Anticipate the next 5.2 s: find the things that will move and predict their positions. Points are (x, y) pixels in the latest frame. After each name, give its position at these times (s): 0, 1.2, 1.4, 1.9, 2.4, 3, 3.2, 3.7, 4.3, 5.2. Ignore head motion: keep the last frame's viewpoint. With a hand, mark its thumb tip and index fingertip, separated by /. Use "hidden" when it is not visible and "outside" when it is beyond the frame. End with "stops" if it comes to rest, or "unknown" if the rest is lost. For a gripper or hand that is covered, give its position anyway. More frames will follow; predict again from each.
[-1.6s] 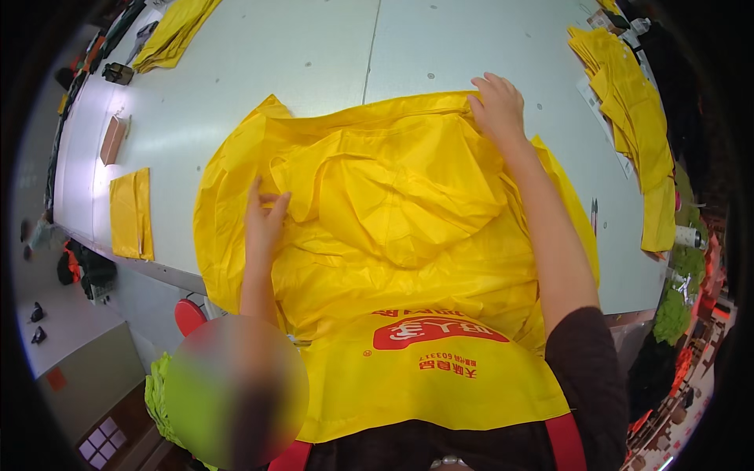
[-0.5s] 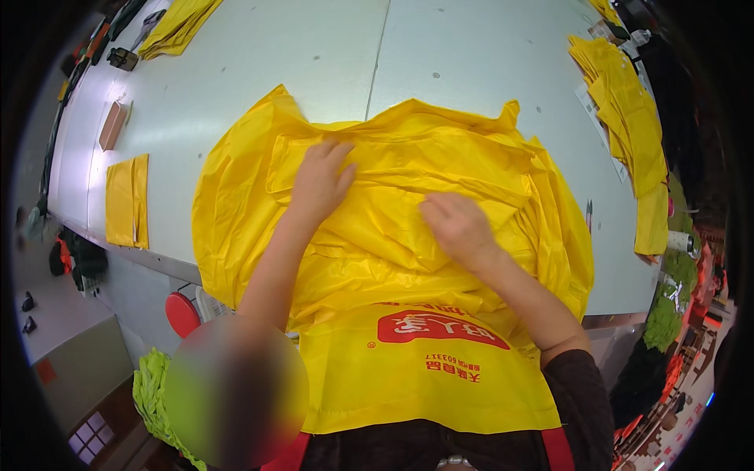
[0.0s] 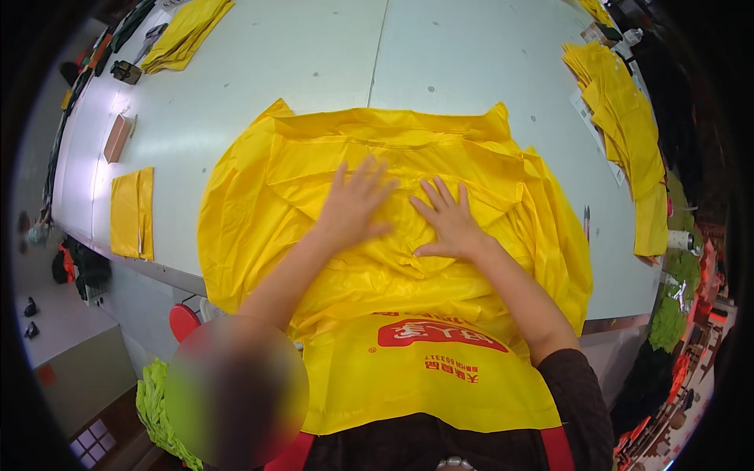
pink-handled thread snips: (587, 221) (587, 221) (587, 221) (587, 221) (587, 221) (587, 221) (587, 221) (586, 217) (536, 185) (461, 162)
left hand: (389, 228)/(395, 181) (390, 229)/(387, 198) (299, 215)/(273, 205) (399, 214)/(405, 187) (404, 239)/(398, 205) (410, 191)/(406, 176) (431, 152)/(421, 137) (428, 145)/(424, 150) (418, 152)/(415, 157) (422, 157)/(419, 150)
right hand: (419, 249)/(416, 198) (425, 218)/(408, 192) (419, 221)/(415, 187) (412, 239)/(411, 209) (432, 221)/(432, 207) (422, 232)/(420, 203) (423, 234)/(423, 204) (583, 220)/(591, 225) (542, 190)/(532, 190) (446, 173)/(448, 175)

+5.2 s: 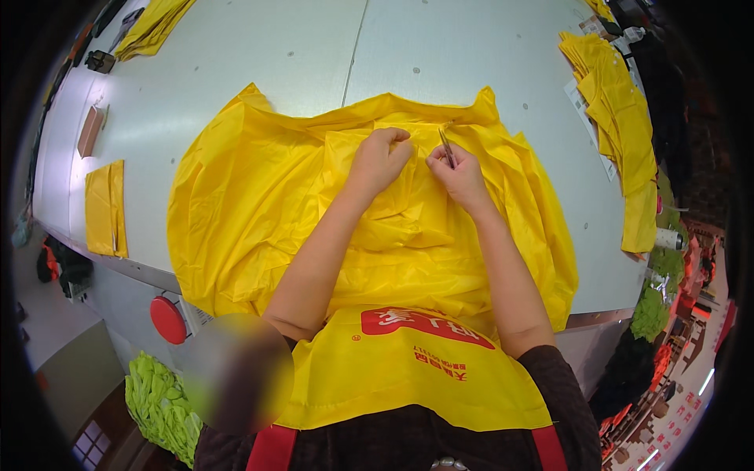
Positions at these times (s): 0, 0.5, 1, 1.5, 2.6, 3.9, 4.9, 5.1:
yellow raincoat: (372, 214) (375, 214) (376, 215) (375, 214) (376, 228) (439, 242) (390, 223) (383, 226)
pink-handled thread snips: (448, 151) (441, 158) (419, 165) (565, 165) (582, 230) stops
left hand: (404, 144)/(402, 135) (405, 136)/(403, 144) (406, 137)/(405, 145) (382, 125)/(393, 132) (387, 258)/(396, 232) (369, 226)/(362, 211) (374, 195)/(374, 184) (376, 196)/(375, 187)
right hand: (430, 162)/(433, 163) (440, 156)/(429, 165) (424, 153)/(408, 168) (564, 167)/(562, 167) (391, 231)/(396, 210) (367, 215)/(373, 213) (395, 193)/(392, 187) (401, 190)/(400, 186)

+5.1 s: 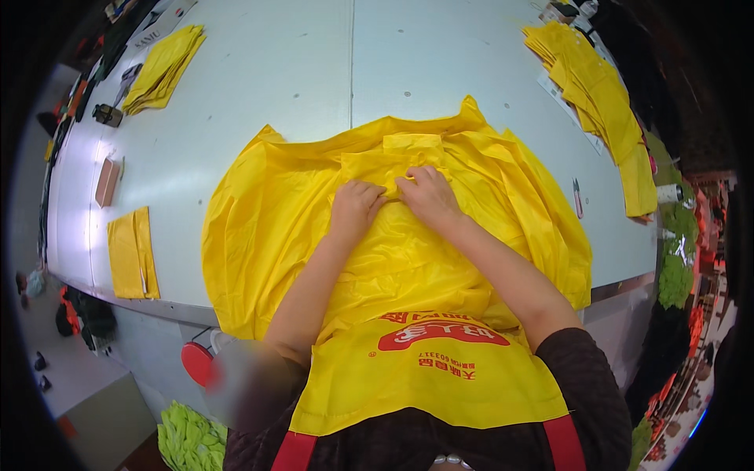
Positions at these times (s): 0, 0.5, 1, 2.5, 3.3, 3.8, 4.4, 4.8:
yellow raincoat: (395, 226) (389, 223) (383, 220) (378, 220) (378, 220) (385, 212) stops
left hand: (384, 200)/(382, 192) (383, 180)/(377, 168) (371, 163)/(366, 157) (349, 125)/(346, 124) (317, 130)/(318, 126) (344, 132)/(339, 131) (379, 138)/(378, 134) (415, 134)/(423, 125)
right hand: (406, 191)/(404, 188) (397, 174)/(399, 169) (387, 157)/(382, 147) (371, 153)/(355, 138) (358, 145)/(358, 136) (363, 143)/(359, 137) (420, 116)/(426, 115) (440, 111)/(440, 111)

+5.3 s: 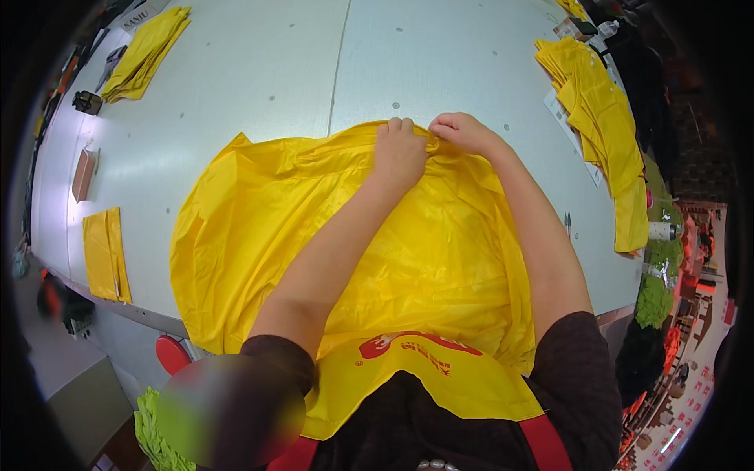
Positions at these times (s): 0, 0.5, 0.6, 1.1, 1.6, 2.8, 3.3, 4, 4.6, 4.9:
yellow raincoat: (368, 238) (371, 237) (368, 237) (367, 237) (354, 249) (340, 278) (398, 256) (380, 281) (370, 296) (372, 298)
pink-handled thread snips: (568, 225) (568, 225) (568, 225) (568, 225) (568, 225) (568, 225) (568, 225) (484, 221) (353, 264) (353, 260)
left hand: (426, 151)/(419, 143) (435, 139)/(430, 138) (436, 136)/(431, 138) (286, 162)/(279, 159) (249, 165)/(234, 151) (263, 222)/(244, 216) (262, 230)/(243, 229) (297, 246)/(283, 244) (317, 265)/(304, 263) (318, 266)/(313, 269)
right hand: (436, 133)/(433, 132) (445, 138)/(443, 135) (446, 137)/(444, 136) (445, 130)/(444, 128) (418, 143)/(422, 123) (335, 196)/(331, 181) (564, 211)/(583, 211) (491, 247)/(484, 226) (357, 297)/(359, 272) (359, 288)/(370, 277)

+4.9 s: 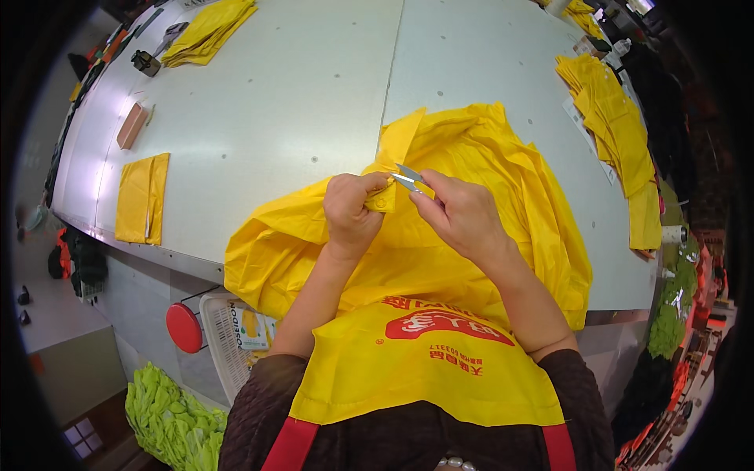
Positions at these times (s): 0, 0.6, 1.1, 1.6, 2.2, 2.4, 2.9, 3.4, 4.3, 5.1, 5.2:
yellow raincoat: (422, 230) (428, 210) (447, 217) (447, 237) (517, 203) (477, 174) (409, 185) (376, 184) (380, 162) (355, 148) (350, 148)
pink-handled thread snips: (413, 183) (546, 188) (569, 230) (572, 252) (664, 125) (684, 68) (465, 250) (448, 254) (315, 195) (338, 160) (339, 168)
left hand: (381, 189)/(379, 184) (290, 152)/(273, 147) (262, 218)/(236, 190) (298, 294)/(290, 276) unknown
right hand: (420, 196)/(430, 190) (544, 191)/(544, 190) (550, 232)/(564, 227) (554, 266)/(559, 253) unknown

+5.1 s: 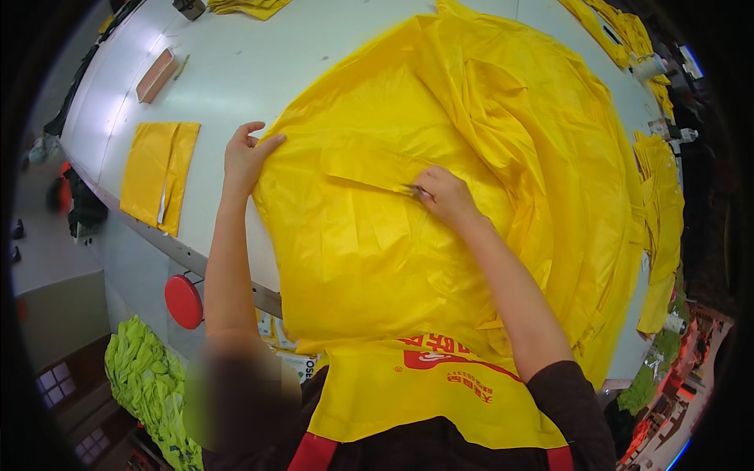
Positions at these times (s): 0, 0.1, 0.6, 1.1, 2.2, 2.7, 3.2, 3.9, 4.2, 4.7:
yellow raincoat: (454, 194) (450, 194) (451, 192) (444, 182) (456, 193) (502, 247) (525, 284) (546, 354) (538, 357) (539, 358)
pink-handled thread snips: (419, 191) (421, 203) (427, 200) (451, 134) (444, 136) (582, 268) (547, 310) (544, 357) (546, 352) (570, 349)
left hand: (282, 138)/(264, 129) (280, 147)/(260, 137) (312, 156)/(318, 141) (310, 156)/(314, 149) (454, 258)/(459, 231) (449, 314)/(453, 298) (498, 309)/(495, 301) (492, 339)/(495, 312) (499, 397)/(506, 373) (492, 372)/(506, 362)
right hand: (423, 195)/(417, 182) (426, 201)/(420, 189) (437, 196)/(434, 187) (442, 138)/(442, 143) (440, 140)/(439, 141) (561, 270)/(557, 265) (534, 320)/(535, 301) (528, 369)/(528, 362) (530, 364)/(529, 359) (549, 359)/(547, 349)

